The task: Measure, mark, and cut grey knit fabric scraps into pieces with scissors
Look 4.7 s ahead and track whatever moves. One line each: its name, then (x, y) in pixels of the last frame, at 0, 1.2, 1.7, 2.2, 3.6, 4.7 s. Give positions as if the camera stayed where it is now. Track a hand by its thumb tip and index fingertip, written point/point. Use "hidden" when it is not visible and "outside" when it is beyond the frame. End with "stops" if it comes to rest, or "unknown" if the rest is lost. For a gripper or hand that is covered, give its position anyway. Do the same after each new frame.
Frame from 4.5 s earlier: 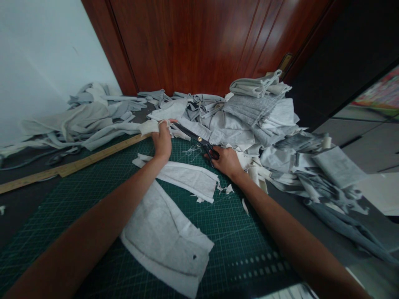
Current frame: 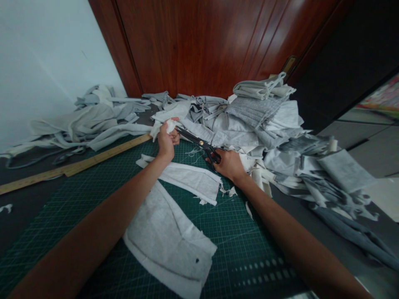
left hand: (168, 117)/(177, 122) (167, 114)/(182, 121) (168, 116)/(183, 120) (165, 114)/(183, 123) (167, 114)/(187, 122) (176, 117)/(173, 122)
right hand: (210, 159)/(215, 158) (208, 160)/(214, 160) (209, 159)/(214, 161) (212, 157)/(216, 160) (210, 159)/(216, 161) (205, 164)/(216, 167)

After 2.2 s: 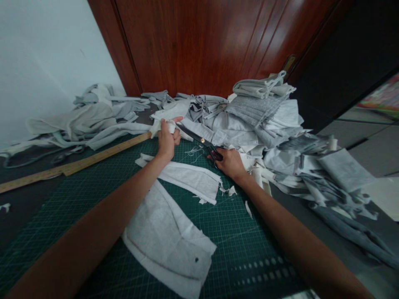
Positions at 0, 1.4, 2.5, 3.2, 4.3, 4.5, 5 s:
small white fabric scrap: (169, 127) (171, 127) (167, 123) (171, 122) (171, 125) (174, 125) (179, 129)
left hand: (164, 113)/(182, 122) (167, 113)/(187, 121) (176, 116)/(172, 120) (177, 115)/(173, 122) (183, 119)/(176, 126) (187, 122)/(179, 127) (194, 126)/(185, 129)
right hand: (211, 157)/(215, 159) (209, 158)/(216, 161) (205, 163)/(216, 166) (212, 155)/(215, 165) (214, 158)/(217, 166) (214, 157)/(216, 166) (214, 154)/(216, 164)

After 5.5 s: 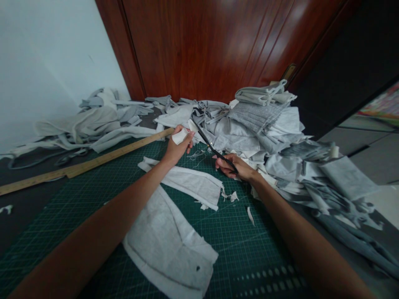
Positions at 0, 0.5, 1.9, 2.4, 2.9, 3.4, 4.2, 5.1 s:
black tailor scissors: (211, 146) (210, 147) (208, 150) (207, 152) (208, 153) (208, 150) (207, 150) (201, 152)
small white fabric scrap: (182, 134) (179, 130) (174, 131) stops
left hand: (197, 131)/(189, 134) (192, 129)/(181, 126) (186, 122)/(179, 128) (185, 121)/(178, 129) (183, 120)/(177, 128) (185, 122)/(178, 128) (189, 125)/(183, 128) (188, 124)/(181, 128)
right hand: (216, 160)/(219, 170) (216, 161)/(219, 170) (216, 166)/(221, 173) (216, 167)/(222, 174) (217, 168)/(223, 174) (217, 167)/(223, 173) (212, 165)/(218, 173) (202, 166)/(208, 175)

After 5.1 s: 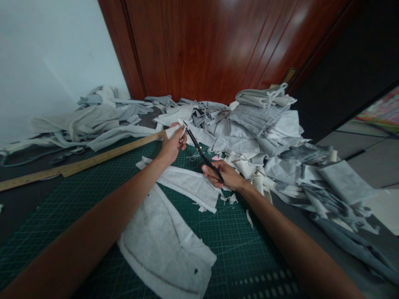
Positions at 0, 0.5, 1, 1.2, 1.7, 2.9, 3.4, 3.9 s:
black tailor scissors: (201, 153) (203, 151) (211, 144) (211, 143) (215, 144) stops
small white fabric scrap: (175, 130) (172, 130) (176, 129) (177, 131) (189, 139) (194, 147) stops
left hand: (189, 125)/(181, 129) (179, 123)/(174, 127) (185, 127)/(178, 129) (187, 130)/(182, 132) (200, 139)/(194, 140) (210, 154)/(206, 154) (210, 153)/(202, 154) (207, 153)/(200, 152)
right hand: (202, 167)/(207, 177) (210, 165)/(212, 176) (210, 155)/(209, 168) (208, 155)/(208, 167) (210, 153)/(208, 164) (208, 156)/(217, 165) (208, 158)/(215, 162) (207, 159)/(213, 161)

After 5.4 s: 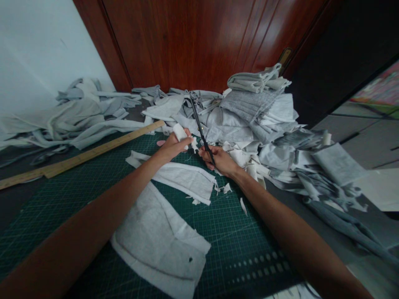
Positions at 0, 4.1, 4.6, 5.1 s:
black tailor scissors: (203, 136) (217, 132) (204, 133) (197, 134)
narrow grey fabric strip: (178, 175) (178, 173) (173, 163) (164, 155)
left hand: (195, 140)/(189, 140) (179, 197)/(188, 179) (177, 177)/(187, 166) (173, 167)/(179, 156)
right hand: (195, 155)/(204, 156) (210, 143)/(206, 148) (197, 153)/(199, 150) (200, 157)/(203, 150)

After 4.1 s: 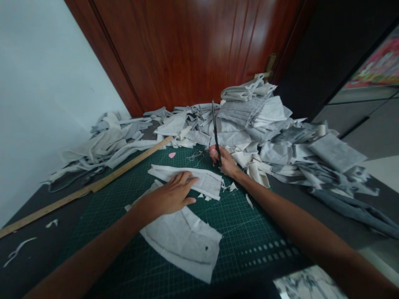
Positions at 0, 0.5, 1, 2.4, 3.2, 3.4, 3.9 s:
black tailor scissors: (216, 139) (206, 141) (201, 143) (206, 155) stops
narrow grey fabric strip: (189, 178) (184, 170) (176, 164) (167, 163) stops
wide curved grey fabric panel: (179, 233) (179, 233) (179, 233) (172, 203) (174, 203) (168, 203) (164, 206)
left hand: (192, 197)/(198, 182) (188, 181)/(196, 171) (184, 173)/(188, 163) (189, 179)/(191, 182) (178, 177)/(189, 175) (181, 177)/(190, 176) (180, 171)/(187, 172)
right hand: (211, 149)/(209, 153) (202, 159)/(204, 156) (206, 162)/(208, 155) (181, 212)/(182, 212) (181, 247)/(174, 254) (178, 224)/(169, 233) (178, 215)/(171, 201)

